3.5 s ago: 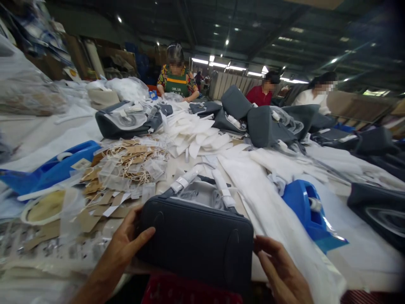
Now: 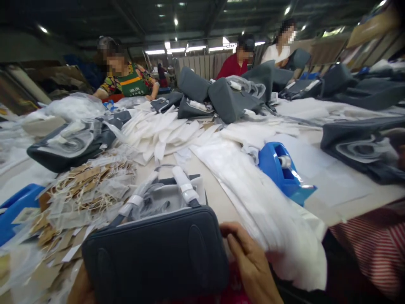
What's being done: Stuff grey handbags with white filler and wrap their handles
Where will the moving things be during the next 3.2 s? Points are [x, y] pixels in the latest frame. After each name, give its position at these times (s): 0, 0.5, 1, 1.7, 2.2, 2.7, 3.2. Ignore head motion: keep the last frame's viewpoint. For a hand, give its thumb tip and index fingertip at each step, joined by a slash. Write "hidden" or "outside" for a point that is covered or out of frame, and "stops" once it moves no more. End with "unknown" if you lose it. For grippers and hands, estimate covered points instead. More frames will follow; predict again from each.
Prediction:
grey handbag with wrapped handles: [155, 252] [167, 251] [175, 255] outside outside outside [139, 296]
right hand: [232, 236]/[221, 230] [229, 237]/[209, 232] [216, 226]/[212, 208] [79, 290]/[84, 256] [78, 273]/[81, 244] [91, 267]/[85, 245] [145, 303]/[127, 291]

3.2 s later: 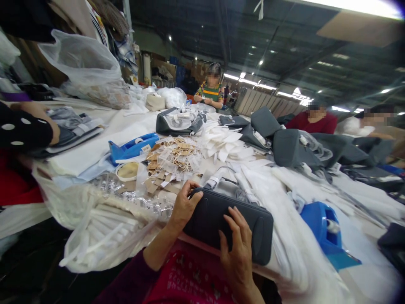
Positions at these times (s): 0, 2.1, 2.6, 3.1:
grey handbag with wrapped handles: [228, 224] hidden hidden [242, 174]

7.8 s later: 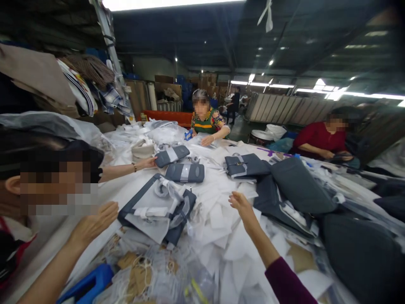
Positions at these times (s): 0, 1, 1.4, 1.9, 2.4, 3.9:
clear plastic bottle with blue cap: [199, 287] [199, 287] [188, 298] outside hidden hidden
left hand: [140, 248]/[151, 254] outside/[165, 272] outside unknown
right hand: [231, 198]/[232, 193] [178, 296]/[176, 281] outside unknown

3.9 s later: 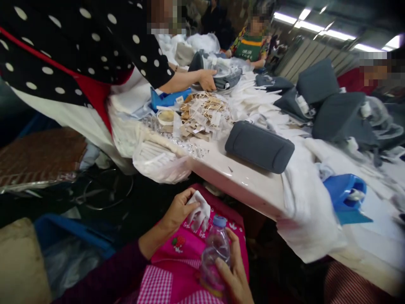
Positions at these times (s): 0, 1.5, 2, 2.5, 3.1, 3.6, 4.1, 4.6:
white wiping cloth: [199, 209] [184, 208] [171, 185] [193, 170] [240, 161] [251, 115] [242, 118] [240, 118]
clear plastic bottle with blue cap: [216, 256] [216, 233] [204, 133] [201, 129] stops
left hand: [203, 204]/[199, 201] [189, 200]/[190, 194] [174, 176]/[175, 171] [192, 160]/[195, 157] [240, 149]/[238, 150] [239, 121]/[239, 117] [237, 123]/[240, 119] [236, 123]/[239, 119]
right hand: [219, 256]/[221, 230] [201, 223]/[204, 203] [197, 135]/[210, 124] [204, 160]/[206, 152] [247, 152]/[243, 152] [253, 117]/[247, 117] [243, 123]/[238, 120] [243, 121]/[238, 122]

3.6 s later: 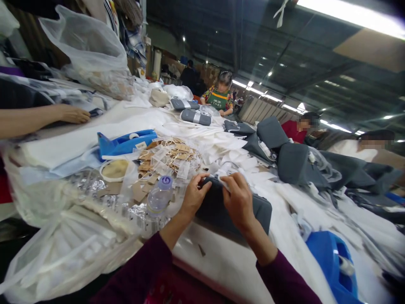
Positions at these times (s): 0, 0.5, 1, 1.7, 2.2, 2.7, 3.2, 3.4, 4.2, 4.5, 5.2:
white wiping cloth: [222, 182] [212, 181] [210, 180] [210, 180] [218, 180] [210, 183] [212, 180] [220, 182] [214, 181] [223, 179] [216, 181]
right hand: [225, 184]/[219, 182] [214, 188]/[209, 183] [214, 185]/[209, 184] [215, 183]/[210, 184] [217, 185]/[212, 188] [215, 185]/[210, 188] [215, 186]/[212, 191] [221, 186]/[216, 190] [216, 188]/[209, 190] [226, 184]/[218, 187] [216, 186]/[213, 189]

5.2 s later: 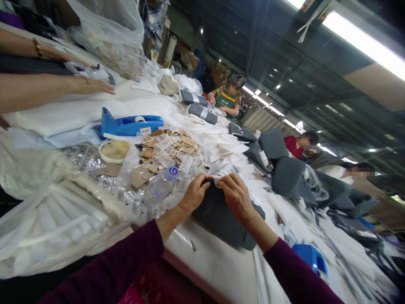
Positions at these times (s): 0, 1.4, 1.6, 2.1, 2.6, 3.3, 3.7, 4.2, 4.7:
grey handbag with wrapped handles: [228, 213] [229, 212] [227, 212] [238, 214] [241, 217] [241, 217] [240, 218] [239, 217] [236, 217]
white wiping cloth: [220, 180] [226, 179] [239, 189] [246, 191] [247, 192] [247, 192] [248, 193] [250, 194] [220, 180]
left hand: [209, 183]/[213, 180] [210, 183]/[214, 179] [210, 183]/[214, 177] [218, 184]/[220, 185] [217, 183]/[219, 187] [217, 186]/[219, 189] [161, 274]/[143, 295] [180, 244]/[200, 221] [211, 186]/[211, 182]
right hand: [220, 185]/[215, 188] [228, 185]/[221, 187] [243, 181]/[243, 178] [249, 184]/[248, 181] [251, 184]/[249, 181] [251, 184]/[249, 180] [252, 185]/[250, 181] [253, 186]/[250, 181] [221, 185]/[214, 186]

